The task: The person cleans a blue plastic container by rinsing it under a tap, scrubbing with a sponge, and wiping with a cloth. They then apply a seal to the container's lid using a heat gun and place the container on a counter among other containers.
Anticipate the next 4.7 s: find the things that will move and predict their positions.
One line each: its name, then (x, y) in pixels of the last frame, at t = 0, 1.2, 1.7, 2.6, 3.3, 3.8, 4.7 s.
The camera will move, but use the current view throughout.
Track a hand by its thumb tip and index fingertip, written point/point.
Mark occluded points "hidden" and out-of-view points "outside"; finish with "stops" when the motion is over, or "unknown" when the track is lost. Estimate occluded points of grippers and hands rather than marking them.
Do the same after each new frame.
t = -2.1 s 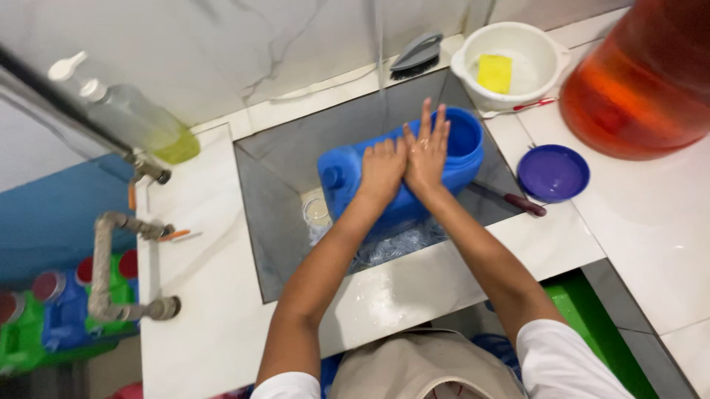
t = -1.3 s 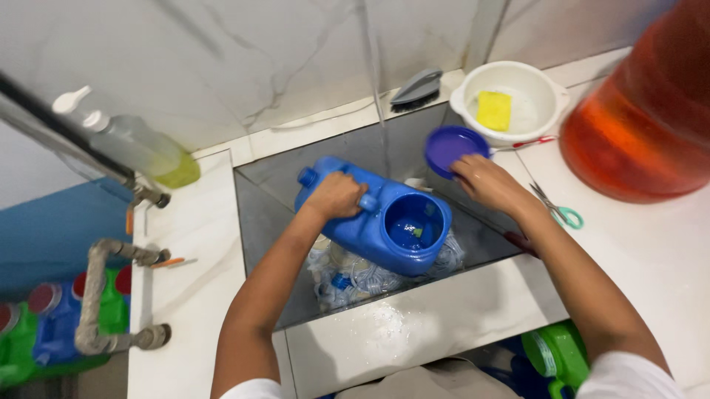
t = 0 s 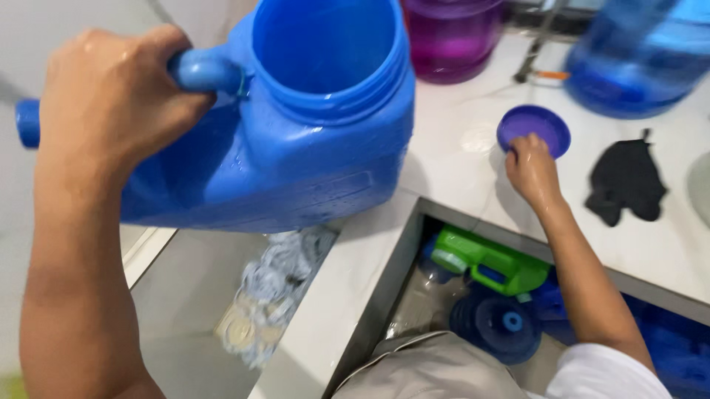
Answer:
blue plastic jerrycan with wide mouth: (272, 127) (509, 64) (511, 65) (512, 69) (500, 95) (472, 66) (469, 29)
purple round lid: (534, 132) (547, 197) stops
orange water jug: (340, 86) (340, 86) (340, 86) (336, 19) (319, 31) (292, 3) (292, 3)
left hand: (206, 84)/(184, 60) outside outside (346, 32)/(302, 33) (280, 45)/(244, 41) (384, 4)/outside outside
right hand: (510, 154)/(511, 144) (590, 99)/(573, 105) (564, 29)/(540, 33) (602, 73)/(578, 65) (572, 108)/(564, 105) (528, 65)/(520, 59) outside

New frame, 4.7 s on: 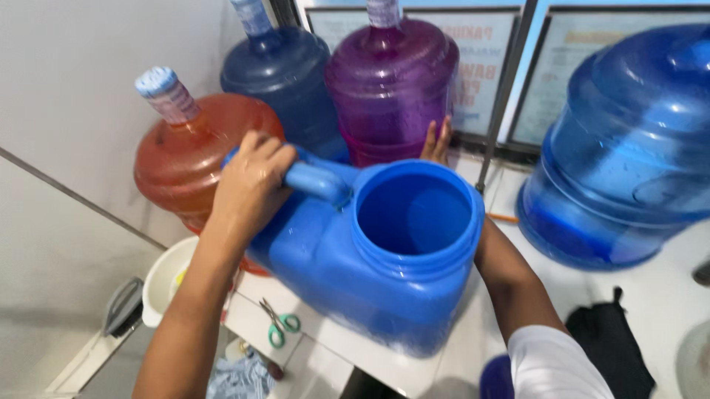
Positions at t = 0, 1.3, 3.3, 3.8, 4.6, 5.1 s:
blue plastic jerrycan with wide mouth: (361, 249) (434, 218) (675, 391) stops
left hand: (289, 183)/(293, 162) (352, 150)/(333, 115) outside outside outside outside
right hand: (410, 143)/(434, 115) (540, 273)/(531, 262) unknown

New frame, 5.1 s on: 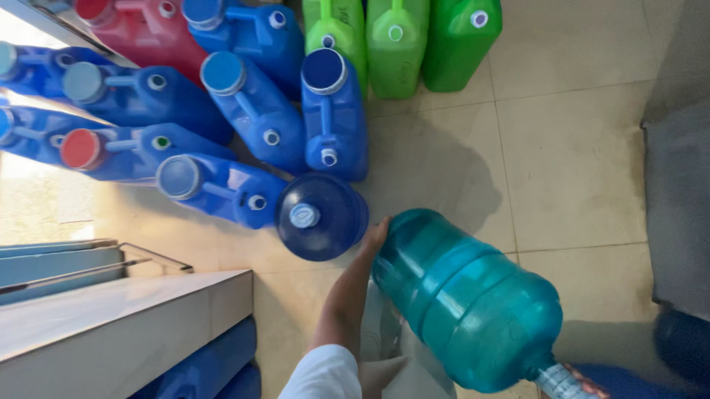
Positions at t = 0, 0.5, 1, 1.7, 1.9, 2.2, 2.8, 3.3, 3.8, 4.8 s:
teal water jug: (468, 299) (454, 255) (438, 223) (403, 197) (403, 197) hidden hidden hidden hidden hidden
left hand: (392, 211)/(383, 223) (407, 175)/(399, 189) (442, 171)/(444, 173) (255, 257)/(250, 240) outside/(63, 369) outside unknown
right hand: (594, 356)/(576, 346) (536, 282)/(526, 280) (458, 228)/(457, 222) (298, 205)/(299, 192) (97, 340)/(101, 325) outside outside outside outside outside

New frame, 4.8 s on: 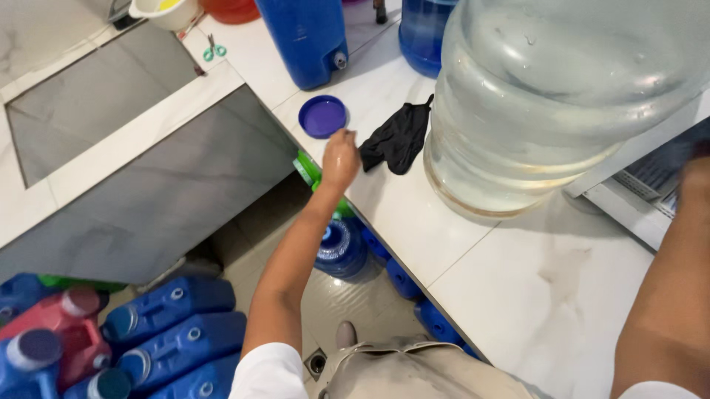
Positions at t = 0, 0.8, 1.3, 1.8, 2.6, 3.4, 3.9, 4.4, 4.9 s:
purple round lid: (323, 116) (349, 139) (343, 171) (345, 174) (349, 179) (387, 195) (455, 205) (411, 196) (323, 164)
white printed lid seal band: hidden (537, 238) (358, 166) (346, 173) (341, 170) (389, 191) (460, 202) (419, 190) (324, 155)
left hand: (353, 142)/(357, 130) (356, 136)/(356, 134) (341, 158)/(352, 164) (336, 168)/(346, 172) (316, 170)/(326, 172) (377, 186)/(392, 181) (450, 188)/(459, 185) (410, 178)/(417, 174) (311, 148)/(317, 144)
right hand: (659, 137)/(671, 132) (540, 245)/(545, 230) (366, 178)/(369, 159) (356, 188)/(356, 167) (377, 187)/(396, 147) (519, 182)/(543, 153) outside outside (468, 295)/(468, 273)

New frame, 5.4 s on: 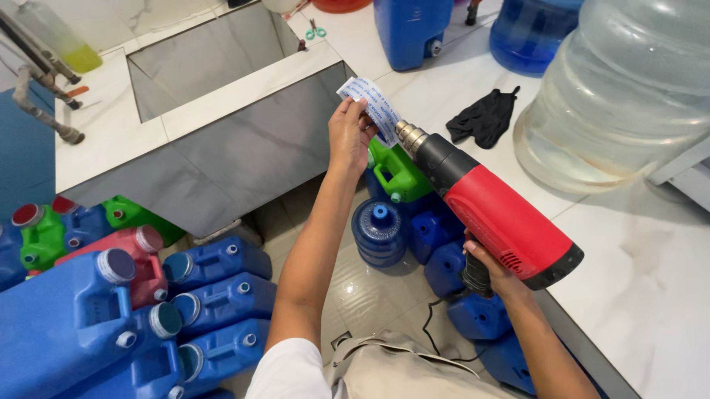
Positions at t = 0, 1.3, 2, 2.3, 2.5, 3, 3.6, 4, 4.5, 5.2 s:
purple round lid: (371, 113) (343, 113) (357, 112) (367, 112) (367, 113) (342, 116) (339, 129) (346, 136) (341, 130) (316, 125)
white printed lid seal band: (372, 109) (342, 109) (357, 110) (364, 118) (364, 127) (340, 136) (309, 133) (321, 134) (323, 132) (315, 120)
red and black heat gun: (494, 213) (465, 206) (475, 213) (482, 220) (487, 224) (485, 207) (483, 179) (476, 165) (464, 185) (446, 196)
left hand: (364, 100)/(367, 98) (334, 108)/(338, 101) (340, 108)/(343, 104) (334, 105)/(344, 103) (332, 107)/(341, 105) (300, 114)/(308, 112) (301, 128)/(312, 115) (316, 135)/(326, 122) (312, 127)/(326, 115) (300, 136)/(317, 122)
right hand: (469, 244)/(472, 231) (445, 237)/(445, 225) (452, 244)/(454, 233) (459, 248)/(461, 234) (462, 250)/(462, 237) (464, 240)/(458, 228) (472, 216)/(460, 206) (467, 205)/(454, 198) (453, 225)/(444, 213) (426, 230)/(429, 216)

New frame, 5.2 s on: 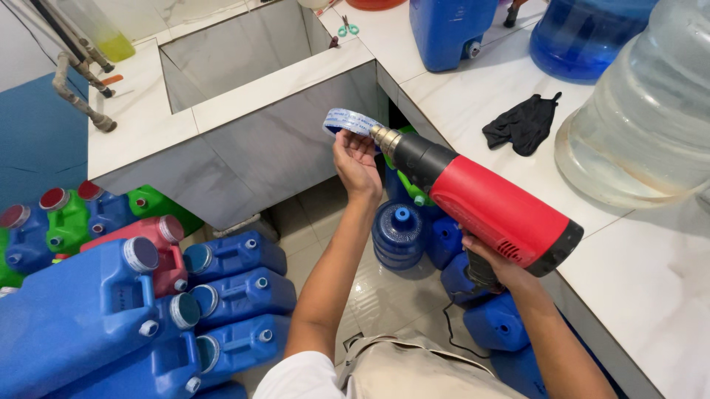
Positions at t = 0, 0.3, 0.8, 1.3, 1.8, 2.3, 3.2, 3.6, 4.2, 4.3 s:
purple round lid: (353, 125) (353, 126) (357, 119) (364, 115) (382, 111) (404, 124) (472, 92) stops
white printed lid seal band: (353, 120) (353, 119) (357, 112) (365, 109) (404, 95) (410, 126) (469, 108) stops
red and black heat gun: (486, 205) (484, 207) (488, 218) (492, 220) (534, 214) (561, 196) outside outside outside outside
left hand: (337, 136)/(353, 122) (335, 139)/(356, 122) (331, 129)/(354, 113) (358, 116)/(365, 113) (404, 145)/(405, 137) (389, 159)/(390, 144) (535, 167)/(531, 167) outside outside outside
right hand: (464, 239)/(467, 225) (465, 241)/(469, 225) (471, 247)/(481, 224) (480, 245)/(488, 228) (504, 247)/(503, 234) (534, 235)/(525, 220) outside outside outside outside

